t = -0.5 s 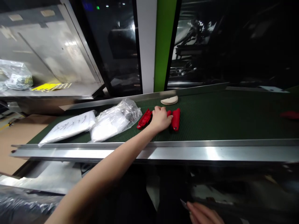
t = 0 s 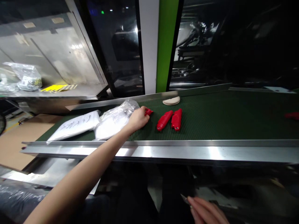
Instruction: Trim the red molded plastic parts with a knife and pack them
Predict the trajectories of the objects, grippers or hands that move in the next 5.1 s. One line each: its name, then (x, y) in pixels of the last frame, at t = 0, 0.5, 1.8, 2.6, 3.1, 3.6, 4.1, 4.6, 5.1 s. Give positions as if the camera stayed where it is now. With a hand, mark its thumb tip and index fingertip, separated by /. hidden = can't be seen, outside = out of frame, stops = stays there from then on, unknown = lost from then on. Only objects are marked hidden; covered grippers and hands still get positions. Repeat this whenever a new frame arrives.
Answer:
red molded plastic part: (148, 112) (138, 188) outside outside outside outside outside outside outside
cream-handled trimming knife: hidden (178, 193) (138, 209) outside outside outside (140, 205) (156, 200) (140, 219)
left hand: (150, 114)/(149, 111) (137, 167)/(141, 154) (127, 219)/outside (124, 206)/(132, 215) (118, 192)/(124, 203) (123, 202)/(125, 202) outside/(132, 223) outside outside

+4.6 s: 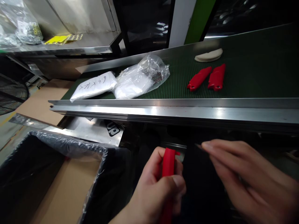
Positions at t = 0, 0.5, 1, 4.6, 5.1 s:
red molded plastic part: (168, 177) (169, 186) (169, 200) hidden hidden
cream-handled trimming knife: (199, 147) (184, 159) (196, 159) (239, 80) (239, 80)
left hand: (187, 182)/(178, 173) (180, 175)/(181, 170) (168, 171)/(194, 182) unknown
right hand: (217, 160)/(205, 150) (207, 170)/(190, 162) (215, 168)/(201, 160) (140, 89)/(140, 86) (141, 85)/(144, 83)

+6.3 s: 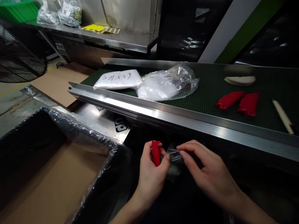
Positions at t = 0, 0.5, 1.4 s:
red molded plastic part: (156, 153) (185, 160) (164, 175)
small clear plastic bag: (174, 156) (170, 166) (159, 166)
left hand: (169, 153)/(161, 147) (159, 160)/(154, 153) (154, 162)/(157, 164)
right hand: (184, 153)/(180, 148) (208, 182)/(201, 173) (189, 199)/(172, 190)

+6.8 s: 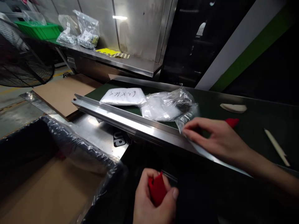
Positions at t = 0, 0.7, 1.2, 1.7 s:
red molded plastic part: (158, 189) (170, 193) (188, 193) hidden
small clear plastic bag: (186, 119) (182, 198) (197, 209) (176, 188)
left hand: (179, 182)/(165, 180) (174, 197)/(169, 180) (184, 208)/(184, 195) (172, 183)/(169, 186)
right hand: (184, 131)/(182, 133) (180, 202)/(176, 196) (212, 218)/(204, 193) unknown

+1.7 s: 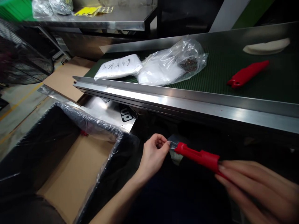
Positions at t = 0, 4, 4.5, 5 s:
red molded plastic part: (248, 74) (166, 127) (162, 134) (159, 139)
small clear plastic bag: hidden hidden (165, 69) (178, 85)
left hand: (170, 142)/(167, 144) (155, 118)/(162, 84) unknown

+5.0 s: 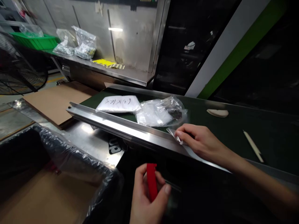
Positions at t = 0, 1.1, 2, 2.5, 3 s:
red molded plastic part: (152, 181) hidden (178, 191) (162, 188) (142, 203)
small clear plastic bag: (176, 135) (171, 186) (169, 185) (156, 185) (142, 200)
left hand: (168, 181)/(152, 169) (167, 184)/(164, 185) (167, 196)/(168, 195) (164, 203)/(168, 204) (151, 216)/(147, 189)

